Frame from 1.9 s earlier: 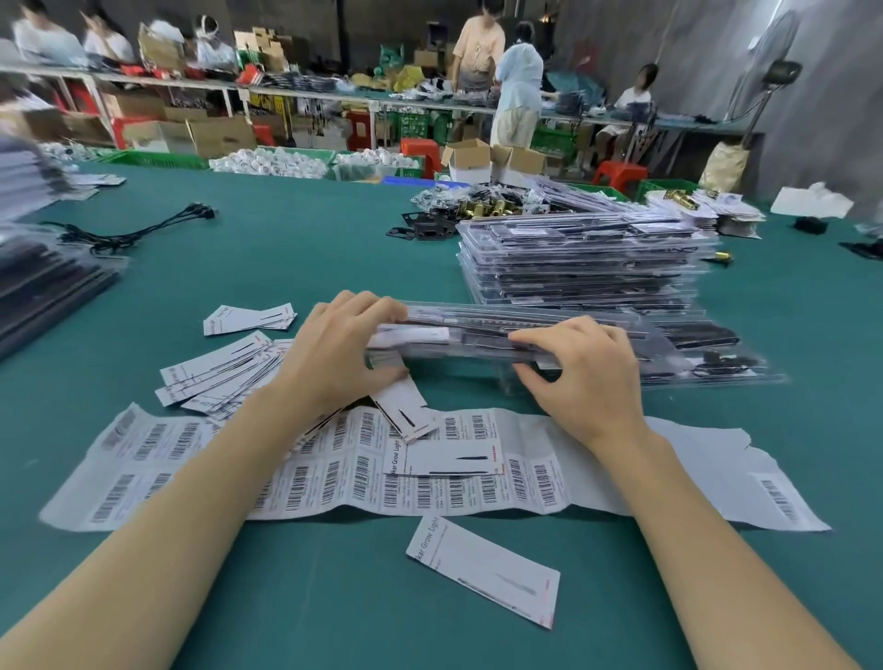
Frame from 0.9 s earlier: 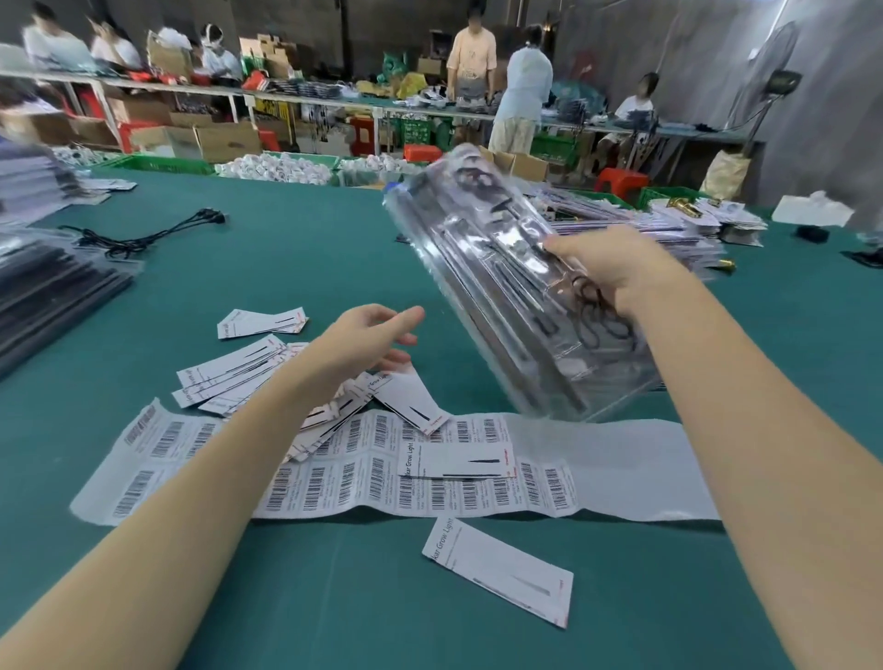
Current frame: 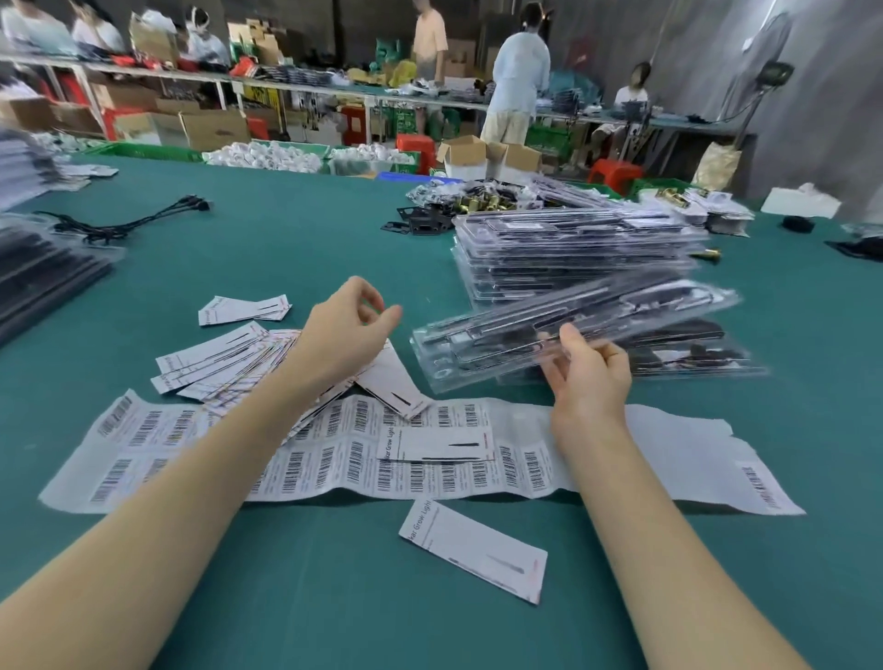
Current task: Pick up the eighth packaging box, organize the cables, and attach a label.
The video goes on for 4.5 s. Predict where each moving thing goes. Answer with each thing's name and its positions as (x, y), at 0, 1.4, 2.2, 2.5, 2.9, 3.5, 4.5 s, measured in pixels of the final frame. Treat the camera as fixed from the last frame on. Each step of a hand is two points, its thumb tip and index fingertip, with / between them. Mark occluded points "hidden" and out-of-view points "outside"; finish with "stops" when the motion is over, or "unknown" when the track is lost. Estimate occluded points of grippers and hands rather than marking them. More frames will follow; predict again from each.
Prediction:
barcode label sheet: (421, 456) (394, 455) (394, 453) (394, 440) (382, 441) (395, 465) (395, 465)
small barcode sticker: hidden (485, 424) (485, 424) (489, 412) (492, 404) (547, 349) (451, 326)
left hand: (399, 301)/(383, 310) (464, 414)/(456, 390) (486, 399)/(470, 399) (475, 371)/(460, 380) (459, 369)/(469, 371) (507, 362)/(493, 366) (445, 347)/(439, 320)
right hand: (564, 330)/(585, 349) (483, 453)/(470, 423) (501, 455)/(497, 443) (493, 423)/(490, 392) (487, 400)/(489, 389) (555, 341)/(549, 326) (459, 319)/(466, 318)

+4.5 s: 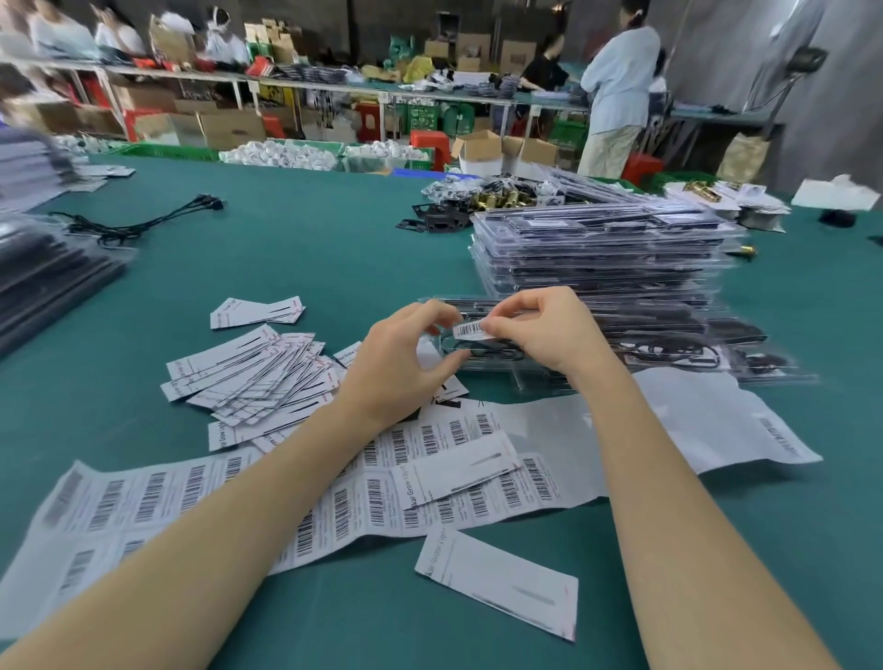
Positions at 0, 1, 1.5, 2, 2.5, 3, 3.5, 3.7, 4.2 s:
clear plastic blister package: (607, 345) (607, 345) (607, 345) (607, 345) (648, 346) (678, 340) (681, 350) (676, 346) (518, 325)
small barcode sticker: (472, 330) (472, 341) (479, 347) (469, 346) (509, 343) (541, 336) (571, 329) stops
left hand: (465, 354)/(459, 325) (463, 355)/(466, 351) (462, 357)/(462, 356) (454, 355)/(447, 356) (479, 312)/(444, 341) (562, 300)/(528, 324) (554, 374)/(540, 334) (550, 366)/(537, 330) (519, 383)/(497, 370)
right hand: (480, 323)/(487, 323) (484, 328)/(491, 328) (494, 327)/(485, 326) (484, 358)/(481, 344) (529, 334)/(526, 347) (582, 287)/(567, 351) (569, 379)/(576, 400) (563, 368)/(568, 390) (554, 350)/(555, 363)

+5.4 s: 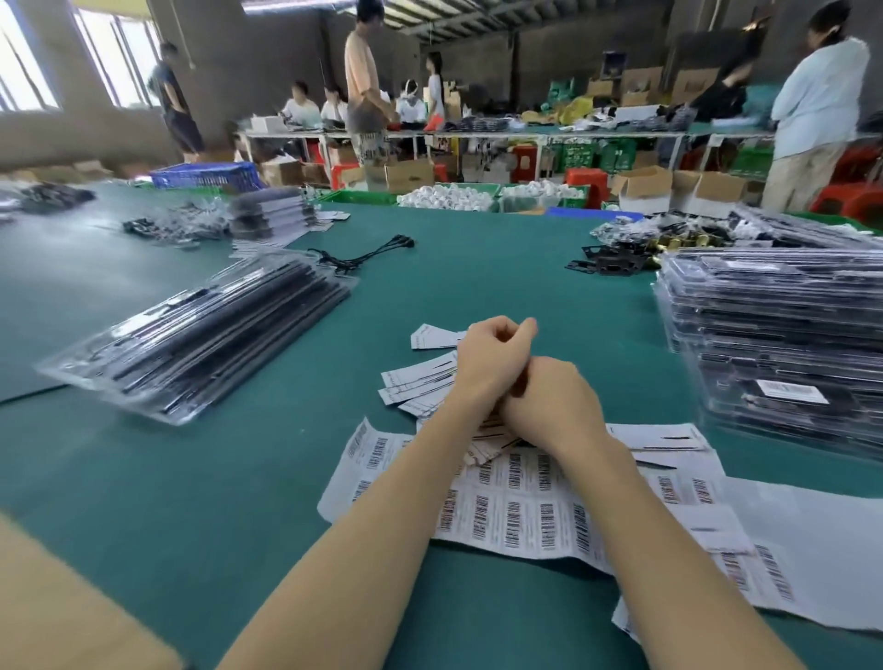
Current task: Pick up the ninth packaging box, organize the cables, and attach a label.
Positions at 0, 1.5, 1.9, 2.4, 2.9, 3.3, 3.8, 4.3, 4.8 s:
clear plastic blister package: (200, 315) (204, 311) (286, 338) (322, 350) (415, 303) (523, 341) (598, 324) (634, 376) (641, 379)
clear plastic blister package: (214, 341) (215, 338) (295, 362) (337, 373) (370, 347) (401, 372) stops
clear plastic blister package: (235, 362) (224, 357) (304, 382) (345, 425) stops
left hand: (529, 321)/(516, 352) (307, 350)/(246, 316) (378, 377)/(338, 320) (385, 340)/(348, 306) (448, 300)/(435, 268) (562, 354)/(566, 316) (555, 349)/(626, 308) (608, 416)/(639, 333) (548, 285)/(523, 297)
right hand: (510, 390)/(517, 397) (436, 387)/(434, 398) (448, 389)/(446, 397) (452, 391)/(447, 397) (506, 323)/(507, 327) (665, 319)/(676, 305) (776, 321)/(720, 339) (796, 375)/(767, 359) (770, 365)/(769, 369)

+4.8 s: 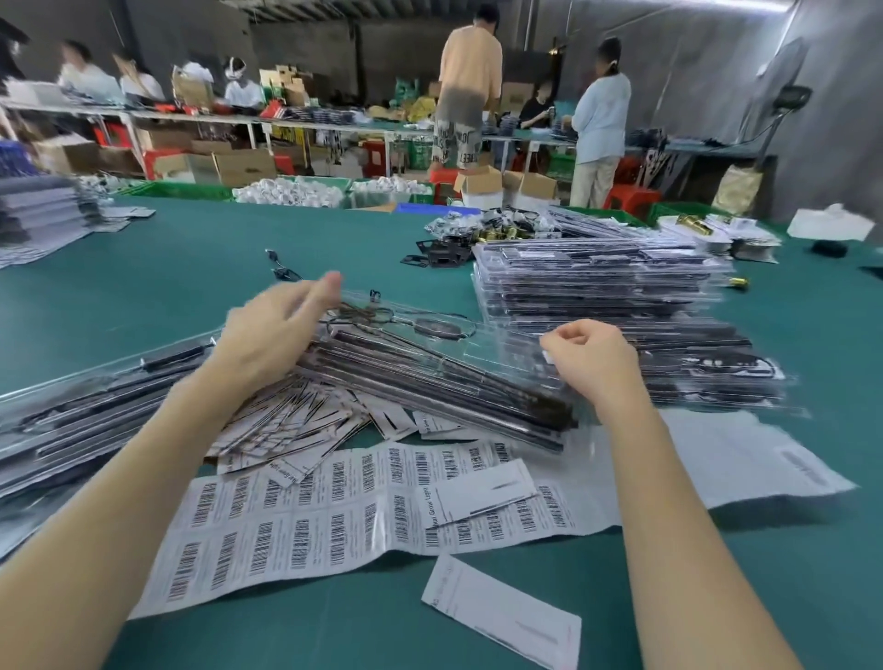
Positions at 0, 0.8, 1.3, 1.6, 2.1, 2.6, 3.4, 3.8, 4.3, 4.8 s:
clear plastic blister package: (435, 366) (450, 385) (474, 351) (496, 475) (496, 475) (496, 475) (496, 475) (496, 475) (496, 475) (503, 462)
clear plastic blister package: (110, 401) (106, 393) (122, 391) (133, 392) (162, 368) stops
black USB cable bundle: hidden (328, 298) (371, 324) (400, 341) (412, 342) (415, 361) (412, 352) (474, 335) (493, 319) (509, 365)
black USB cable bundle: hidden hidden hidden (385, 323) (386, 331) (399, 346) (395, 336) (371, 353) (333, 339) (333, 339)
left hand: (344, 283)/(336, 297) (332, 317)/(318, 329) (344, 358)/(324, 338) (338, 344)/(318, 334) (398, 366)/(390, 342) (399, 363)/(405, 362) (392, 351)/(397, 350) (359, 346)/(365, 352) (473, 423)/(450, 377) (497, 395)/(480, 387)
right hand: (545, 338)/(546, 340) (385, 310)/(395, 327) (422, 282)/(432, 282) (441, 356)/(436, 359) (434, 339)/(436, 358) (405, 326)/(409, 331) (446, 325)/(442, 337) (507, 296)/(500, 299) (546, 300)/(519, 301) (528, 351)/(521, 371)

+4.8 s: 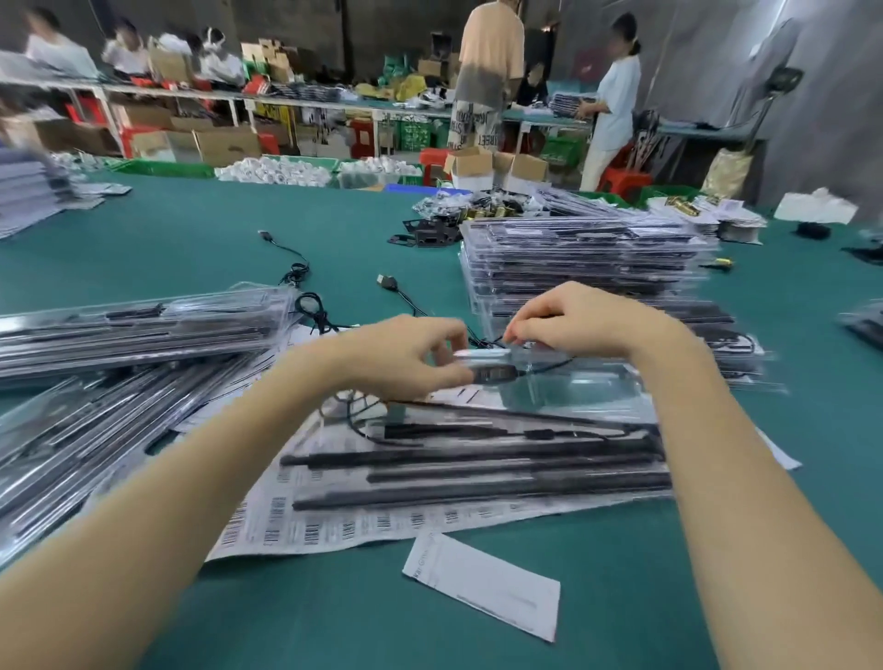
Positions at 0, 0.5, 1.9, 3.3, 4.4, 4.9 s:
clear plastic blister package: (483, 435) (441, 374) (539, 322) stops
black USB cable bundle: (490, 340) (517, 348) (412, 373) (482, 313) (475, 313) (468, 352)
left hand: (479, 371)/(462, 363) (498, 242)/(469, 259) (386, 300)/(361, 297) (444, 314)/(468, 295) (478, 357)/(455, 366) (454, 316)/(456, 322)
right hand: (510, 328)/(503, 347) (488, 321)/(473, 335) (444, 322)/(439, 346) (461, 338)/(493, 327) (487, 325)/(466, 315) (461, 343)/(463, 332)

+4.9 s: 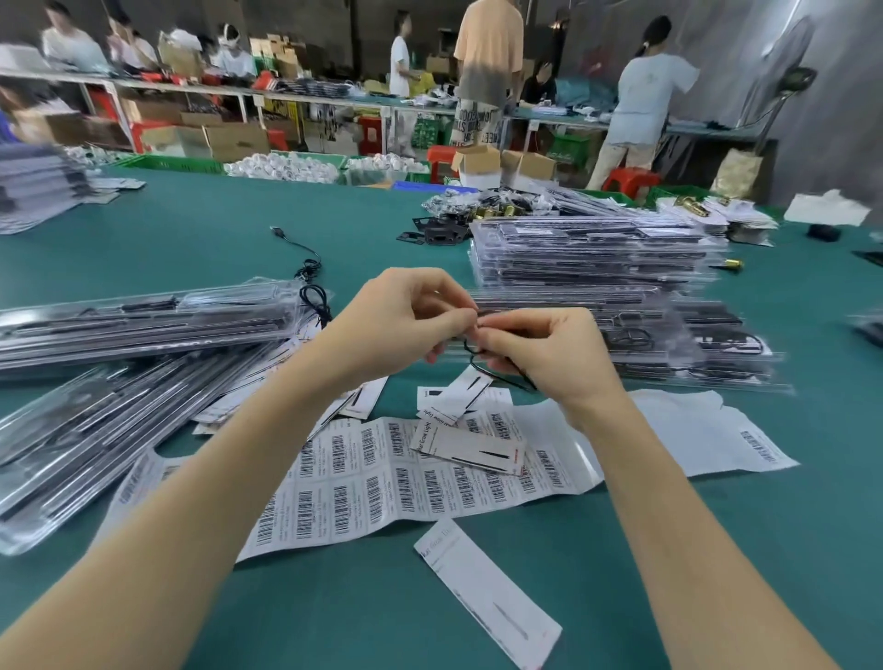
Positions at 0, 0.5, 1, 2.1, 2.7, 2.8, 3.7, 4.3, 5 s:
black USB cable bundle: (483, 348) (447, 356) (490, 300) (485, 339) (502, 333) (503, 334) (537, 328) (514, 380) (505, 325)
left hand: (469, 313)/(470, 319) (451, 333)/(453, 335) (497, 342)/(466, 331) (491, 339)/(507, 300) (483, 334)/(490, 314) (476, 338)/(488, 320) (502, 367)/(508, 372) (492, 358)/(493, 364) (471, 336)/(459, 334)
right hand: (475, 339)/(476, 329) (468, 360)/(459, 346) (509, 301)/(504, 292) (500, 319)/(480, 314) (525, 286)/(501, 308) (510, 306)/(492, 319) (538, 328)/(529, 323) (519, 383)/(504, 374) (507, 324)/(507, 319)

